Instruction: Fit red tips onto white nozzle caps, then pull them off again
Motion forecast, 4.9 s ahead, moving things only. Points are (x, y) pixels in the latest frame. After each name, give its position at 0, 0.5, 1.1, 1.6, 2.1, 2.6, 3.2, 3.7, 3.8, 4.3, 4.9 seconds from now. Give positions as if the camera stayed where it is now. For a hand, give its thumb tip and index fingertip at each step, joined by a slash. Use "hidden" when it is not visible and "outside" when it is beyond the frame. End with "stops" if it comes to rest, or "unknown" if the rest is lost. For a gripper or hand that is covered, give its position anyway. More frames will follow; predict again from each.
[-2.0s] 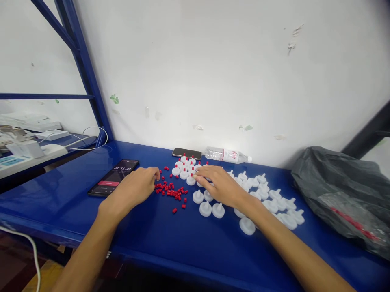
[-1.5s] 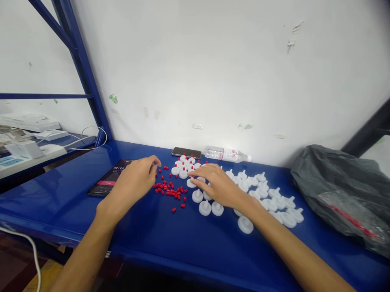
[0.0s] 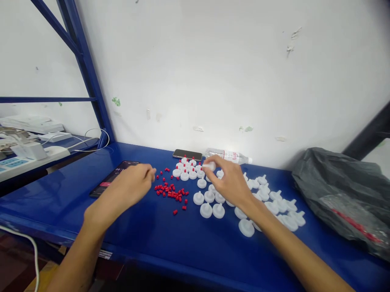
white nozzle cap: (209, 166) (201, 178) hidden hidden hidden hidden hidden hidden hidden hidden hidden
white nozzle cap: (200, 174) (200, 173) (200, 173) (207, 169) (195, 180) (194, 181) (231, 152) (205, 170) (205, 170) hidden hidden
white nozzle cap: hidden hidden hidden hidden hidden hidden (205, 169) (205, 169) (205, 169) (205, 169) (204, 160)
left hand: (151, 169)/(149, 184) (148, 182)/(153, 187) (151, 182)/(154, 190) (159, 173)/(159, 181) (188, 179)/(188, 184) (189, 175)/(185, 188) (125, 145)/(117, 170) (145, 181)/(151, 186) (143, 183)/(151, 187) (151, 182)/(156, 188) (178, 177)/(181, 171)
right hand: (208, 166)/(205, 163) (197, 177)/(193, 178) (203, 176)/(198, 168) (204, 171)/(200, 165) (196, 186)/(186, 159) (191, 186)/(188, 157) (226, 156)/(220, 146) (201, 168)/(202, 170) (200, 169)/(200, 170) (209, 164)/(204, 163) (202, 161)/(200, 164)

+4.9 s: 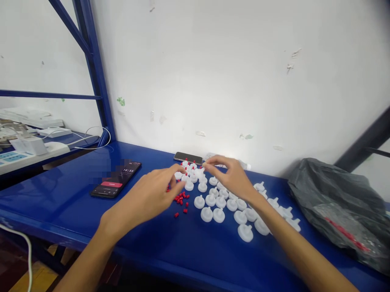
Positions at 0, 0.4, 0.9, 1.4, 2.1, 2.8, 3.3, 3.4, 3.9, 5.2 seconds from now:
white nozzle cap: (208, 165) (180, 169) (189, 171) (184, 174) (190, 170) (234, 130) (213, 163) (212, 167) (208, 173) hidden
white nozzle cap: hidden hidden hidden hidden hidden (200, 173) (200, 173) (200, 173) (200, 173) (190, 169)
small red tip: (203, 165) (171, 164) hidden hidden hidden hidden hidden hidden hidden hidden
small red tip: hidden hidden hidden hidden hidden hidden hidden hidden (200, 168) (175, 170)
left hand: (184, 181)/(185, 175) (190, 174)/(186, 169) (190, 169)/(183, 183) (182, 168)/(174, 197) (183, 169)/(177, 184) (164, 152)/(160, 181) (149, 177)/(154, 181) (146, 181)/(152, 183) (158, 183)/(159, 191) (194, 170)/(191, 170)
right hand: (206, 166)/(204, 169) (186, 174)/(177, 156) (185, 178)/(179, 164) (187, 176)/(180, 170) (185, 178)/(182, 167) (225, 138)/(223, 129) (210, 163)/(211, 164) (209, 166)/(210, 168) (208, 166)/(203, 166) (186, 178)/(183, 165)

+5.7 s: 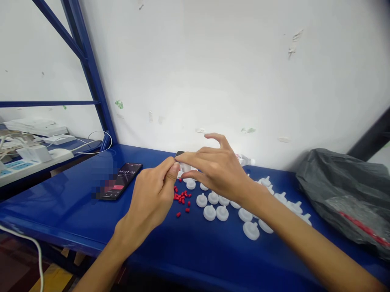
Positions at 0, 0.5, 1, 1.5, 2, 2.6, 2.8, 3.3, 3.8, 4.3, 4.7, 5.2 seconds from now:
white nozzle cap: (185, 168) (239, 125) (205, 165) hidden hidden hidden hidden hidden hidden hidden hidden hidden
white nozzle cap: hidden (195, 176) (195, 176) (195, 176) (196, 169) (177, 167) (178, 171) (186, 167) (220, 137) (203, 171) hidden hidden
small red tip: hidden (196, 172) (196, 172) (196, 172) (196, 164) (168, 163) (170, 169) hidden hidden hidden hidden hidden
left hand: (178, 165)/(173, 183) (153, 163)/(153, 175) (152, 185)/(159, 185) (155, 182)/(160, 186) (167, 167)/(170, 169) (186, 170)/(183, 167) (189, 168)/(182, 171) (181, 166)/(174, 182) (145, 158)/(145, 172) (151, 184)/(156, 183) (153, 182)/(157, 189) (152, 184)/(160, 183)
right hand: (182, 170)/(176, 163) (231, 129)/(232, 124) (203, 164)/(201, 163) (202, 165)/(200, 164) (198, 164)/(196, 167) (184, 173)/(170, 164) (178, 179)/(173, 169) (183, 175)/(176, 164) (221, 140)/(215, 137) (200, 170)/(201, 170) (197, 172)/(199, 175) (186, 182)/(181, 177)

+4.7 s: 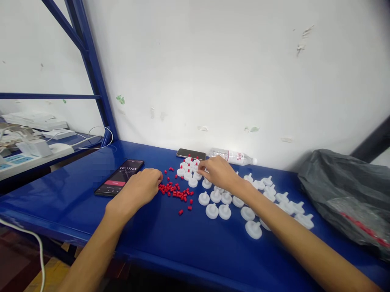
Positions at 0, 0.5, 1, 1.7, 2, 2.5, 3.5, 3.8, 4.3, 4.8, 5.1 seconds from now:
white nozzle cap: (188, 176) (189, 175) (186, 191) (164, 192) (172, 170) (190, 166) (196, 164) (194, 167) (192, 171) hidden hidden
white nozzle cap: hidden hidden hidden hidden hidden hidden hidden hidden hidden (197, 167) (200, 155)
small red tip: (188, 171) (188, 171) (188, 171) (181, 165) (177, 162) (179, 162) hidden hidden hidden hidden hidden
left hand: (155, 179)/(159, 186) (154, 181)/(162, 180) (182, 165)/(183, 163) (168, 190)/(164, 194) (177, 174)/(172, 174) (185, 162)/(178, 166) (155, 179)/(165, 179) (148, 184)/(166, 181) (151, 183)/(167, 181) (153, 182)/(168, 181) (164, 168)/(168, 172)
right hand: (200, 170)/(201, 173) (188, 180)/(183, 175) (193, 167)/(177, 159) (186, 193)/(185, 192) (184, 182)/(182, 179) (184, 172)/(183, 148) (189, 163)/(189, 163) (188, 167)/(188, 167) (189, 169)/(188, 172) (195, 165)/(199, 176) (197, 158)/(194, 154)

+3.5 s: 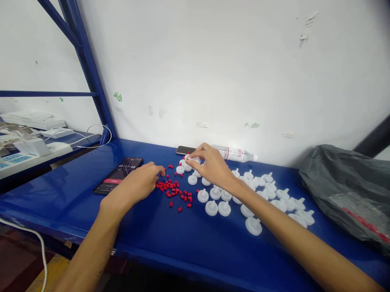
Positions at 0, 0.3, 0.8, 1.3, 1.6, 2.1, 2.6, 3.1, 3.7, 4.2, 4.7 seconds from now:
white nozzle cap: hidden hidden hidden (197, 164) (199, 152) (185, 164) (205, 145) (200, 159) hidden hidden hidden
white nozzle cap: hidden hidden hidden hidden hidden hidden hidden hidden (195, 159) (201, 151) (187, 166)
small red tip: hidden hidden hidden hidden hidden hidden hidden hidden hidden (197, 150) (176, 163)
left hand: (154, 177)/(164, 177) (147, 181)/(165, 179) (150, 180)/(166, 178) (152, 179)/(167, 179) (163, 166)/(167, 169) (179, 162)/(177, 171) unknown
right hand: (187, 160)/(187, 160) (187, 164)/(187, 164) (188, 167)/(187, 169) (194, 162)/(198, 173) (196, 155)/(193, 151) (185, 168)/(179, 157) (202, 150)/(196, 142) (196, 158)/(197, 159) (197, 153)/(197, 157) (198, 150)/(199, 150) (188, 172)/(166, 145)

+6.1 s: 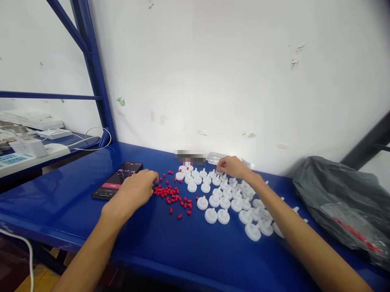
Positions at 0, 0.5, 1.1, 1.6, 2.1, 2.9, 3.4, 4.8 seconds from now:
white nozzle cap: (190, 168) (190, 168) (194, 161) (184, 171) (214, 147) (212, 167) hidden hidden
left hand: (149, 184)/(156, 183) (157, 186)/(162, 186) (164, 172)/(164, 178) (179, 170)/(172, 180) unknown
right hand: (218, 168)/(218, 170) (196, 168)/(189, 166) (191, 163)/(189, 161) (182, 177)/(175, 160) (210, 149)/(207, 147) (212, 165)/(209, 166) (200, 164)/(196, 165) (184, 177)/(180, 175)

